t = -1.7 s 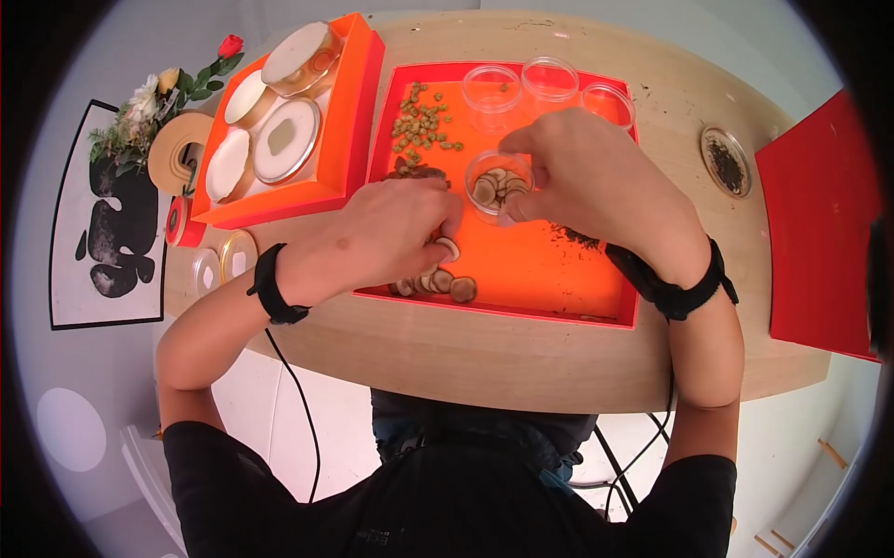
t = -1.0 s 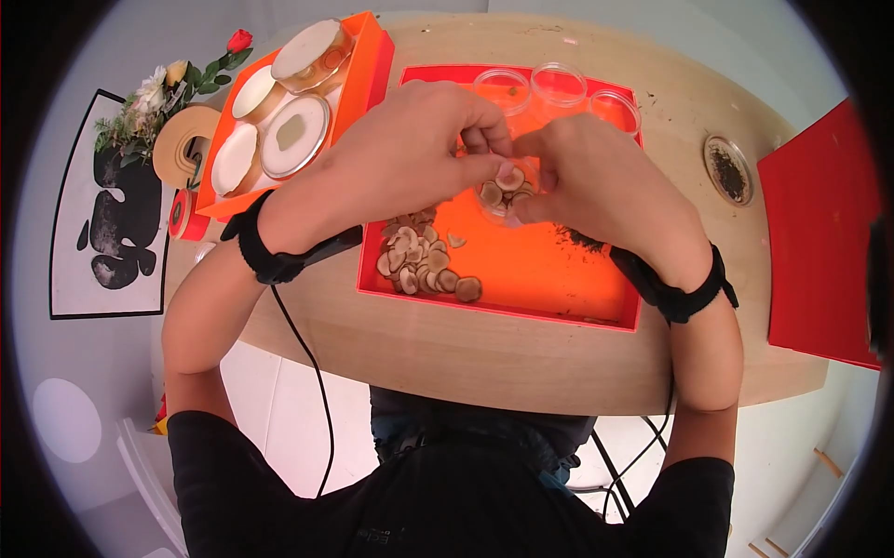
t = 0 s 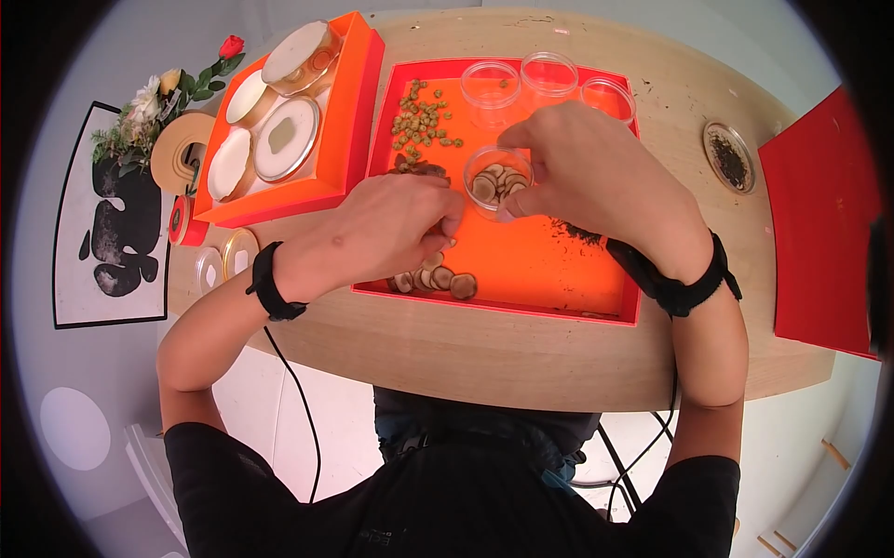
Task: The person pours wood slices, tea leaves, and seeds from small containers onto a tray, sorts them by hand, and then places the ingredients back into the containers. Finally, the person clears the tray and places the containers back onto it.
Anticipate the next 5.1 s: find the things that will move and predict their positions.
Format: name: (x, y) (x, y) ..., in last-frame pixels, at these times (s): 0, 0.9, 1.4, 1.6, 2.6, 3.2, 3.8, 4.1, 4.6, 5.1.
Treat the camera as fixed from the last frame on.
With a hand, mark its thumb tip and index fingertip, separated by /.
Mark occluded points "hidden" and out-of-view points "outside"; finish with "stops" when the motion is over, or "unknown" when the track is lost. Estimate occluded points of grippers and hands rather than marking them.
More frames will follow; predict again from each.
round wood slice: hidden (429, 258) (424, 258) (425, 260) (486, 171) hidden hidden hidden hidden hidden
left hand: (435, 242)/(436, 228) (426, 212)/(414, 200) (418, 261)/(413, 240) (422, 259)/(412, 240) (473, 166)/(475, 158) (451, 226)/(441, 214) (454, 282)/(443, 255) (445, 271)/(438, 254) (465, 172)/(460, 163) (447, 266)/(445, 246)

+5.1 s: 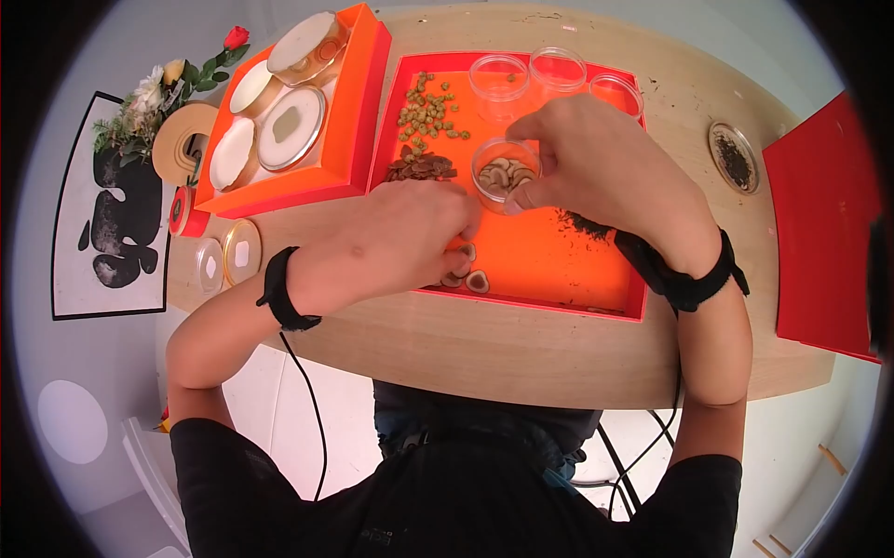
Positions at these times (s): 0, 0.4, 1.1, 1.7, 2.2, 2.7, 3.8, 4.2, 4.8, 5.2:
left hand: (452, 258)/(449, 238) (441, 250)/(447, 231) (454, 245)/(453, 230) (465, 256)/(469, 238) (458, 275)/(463, 261) (497, 158)/(493, 150) (420, 144)/(424, 114) (478, 106)/(479, 78) (492, 143)/(495, 112) (475, 131)/(478, 103)
right hand: (523, 198)/(524, 134) (521, 199)/(522, 132) (519, 201)/(524, 133) (522, 200)/(526, 137) (523, 200)/(527, 136) (517, 197)/(532, 148) (522, 190)/(520, 121) (438, 222)/(430, 202) (408, 214)/(425, 203) (419, 225)/(429, 219)

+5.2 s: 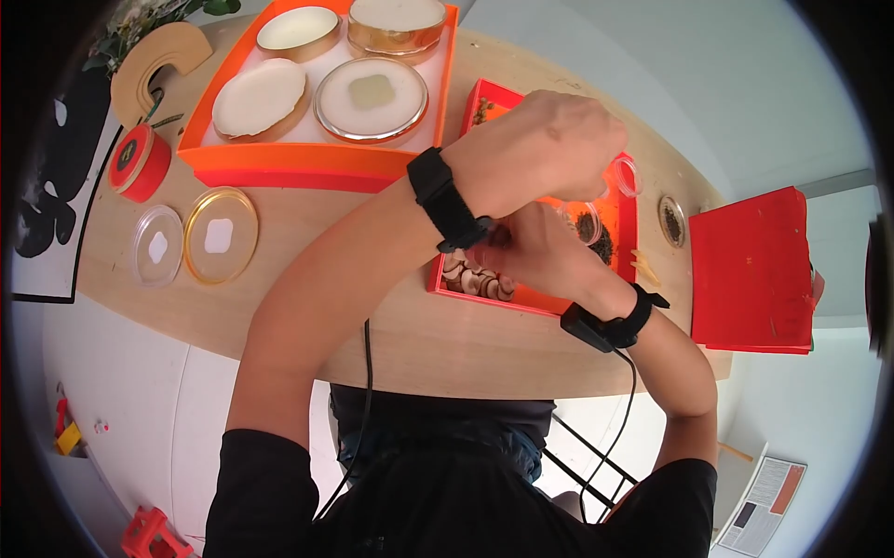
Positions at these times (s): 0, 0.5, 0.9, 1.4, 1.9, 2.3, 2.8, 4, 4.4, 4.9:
left hand: (579, 183)/(579, 158) (582, 176)/(584, 147) (567, 180)/(560, 151) (570, 173)/(565, 140) (553, 167)/(548, 140) (509, 165)/(538, 141) (536, 138)/(559, 122) (554, 151)/(555, 133) (545, 150)/(541, 138) (555, 147)/(552, 134)
right hand: (479, 254)/(485, 250) (572, 238)/(581, 240) (600, 224)/(599, 221) (604, 203)/(603, 186) (574, 194)/(573, 185) (493, 235)/(484, 232) (474, 247)/(480, 242) (505, 247)/(510, 240) (499, 248)/(502, 240) (490, 262)/(503, 252)

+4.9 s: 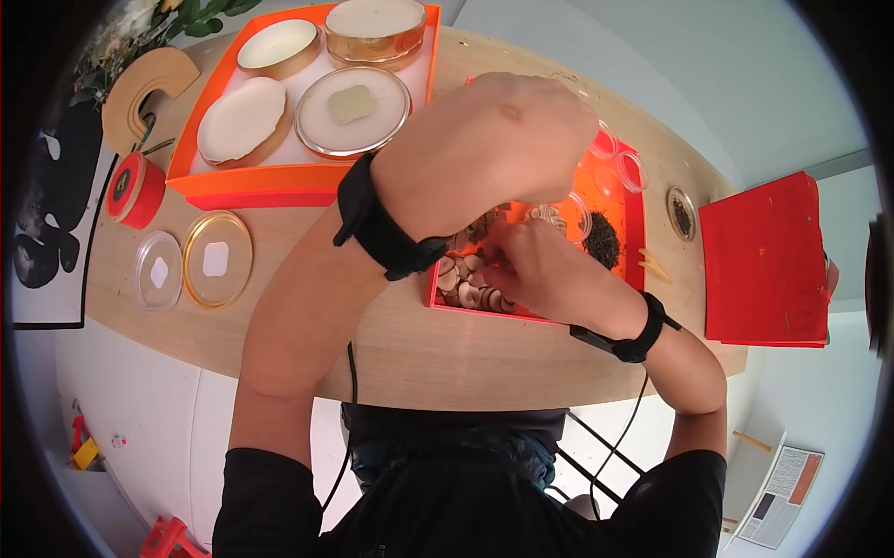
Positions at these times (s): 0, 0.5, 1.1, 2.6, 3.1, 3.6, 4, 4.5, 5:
left hand: (546, 155)/(542, 140) (545, 154)/(541, 145) (535, 162)/(531, 147) (533, 173)/(534, 154) (530, 168)/(526, 155) (527, 168)/(525, 154) (527, 172)/(523, 157) (532, 174)/(529, 155) (531, 176)/(542, 150)
right hand: (486, 272)/(500, 260) (506, 281)/(517, 278) (588, 246)/(596, 248) (499, 268)/(505, 261) (497, 269)/(505, 267) (489, 269)/(491, 259) (484, 269)/(486, 257) (528, 273)/(537, 265) (592, 225)/(589, 222)

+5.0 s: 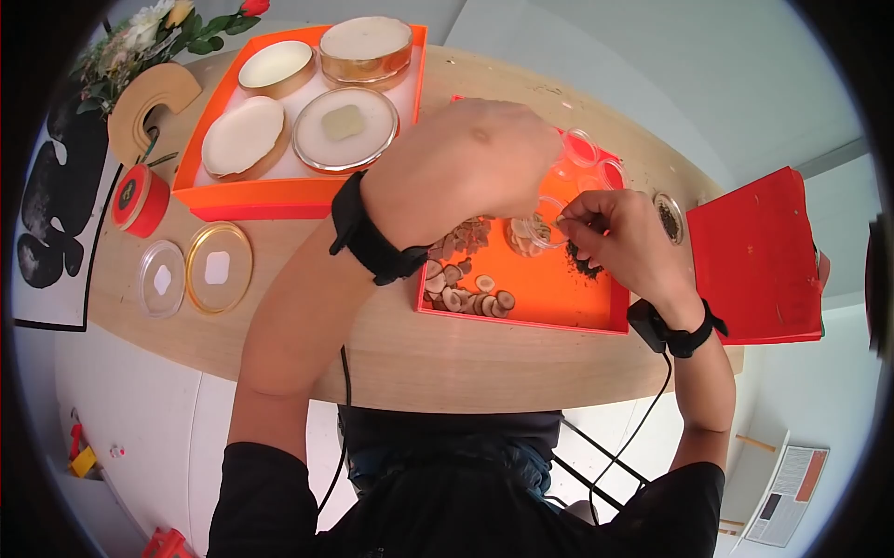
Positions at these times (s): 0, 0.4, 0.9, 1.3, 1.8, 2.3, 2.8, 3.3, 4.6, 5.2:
right hand: (571, 227)/(569, 226) (572, 220)/(567, 220) (545, 228)/(544, 220) (459, 273)/(466, 265) (468, 279)/(479, 271) (566, 227)/(578, 223) (471, 264)/(466, 264) (475, 268)/(474, 265) (456, 291)/(455, 276) (466, 271)/(473, 264)

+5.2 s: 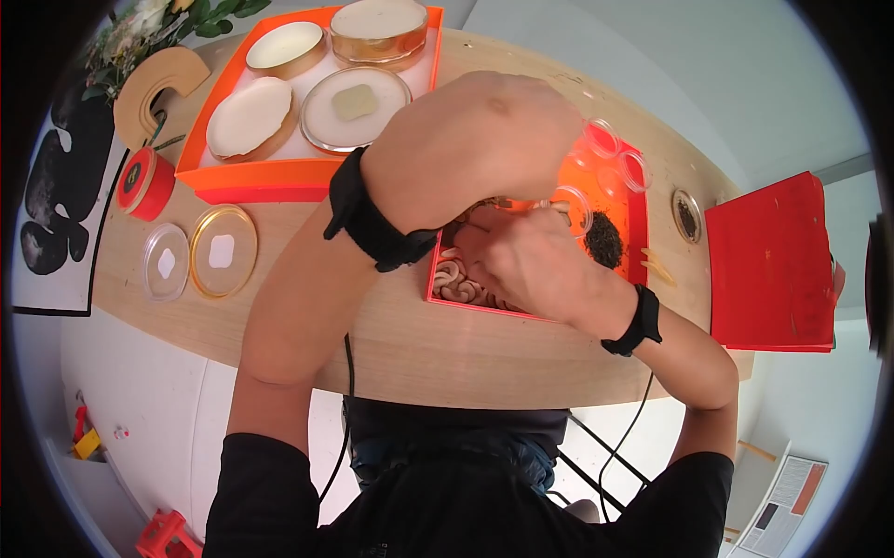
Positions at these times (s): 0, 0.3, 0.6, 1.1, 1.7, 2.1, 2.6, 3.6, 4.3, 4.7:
pale wood slice: hidden (532, 217) (575, 209) hidden hidden hidden hidden hidden hidden hidden
left hand: (530, 167)/(549, 138) (526, 169)/(537, 135) (528, 171)/(538, 141) (524, 168)/(534, 138) (522, 163)/(525, 144) (521, 157)/(518, 142) (531, 162)/(543, 134) (523, 169)/(536, 144) (523, 162)/(522, 148) (523, 161)/(519, 147)
right hand: (478, 261)/(486, 255) (549, 227)/(554, 222) (596, 212)/(601, 213) (593, 206)/(583, 197) (454, 282)/(454, 272) (450, 285)/(457, 278) (523, 261)/(529, 263) (491, 282)/(486, 270) (468, 287)/(474, 283) (480, 284)/(487, 279)

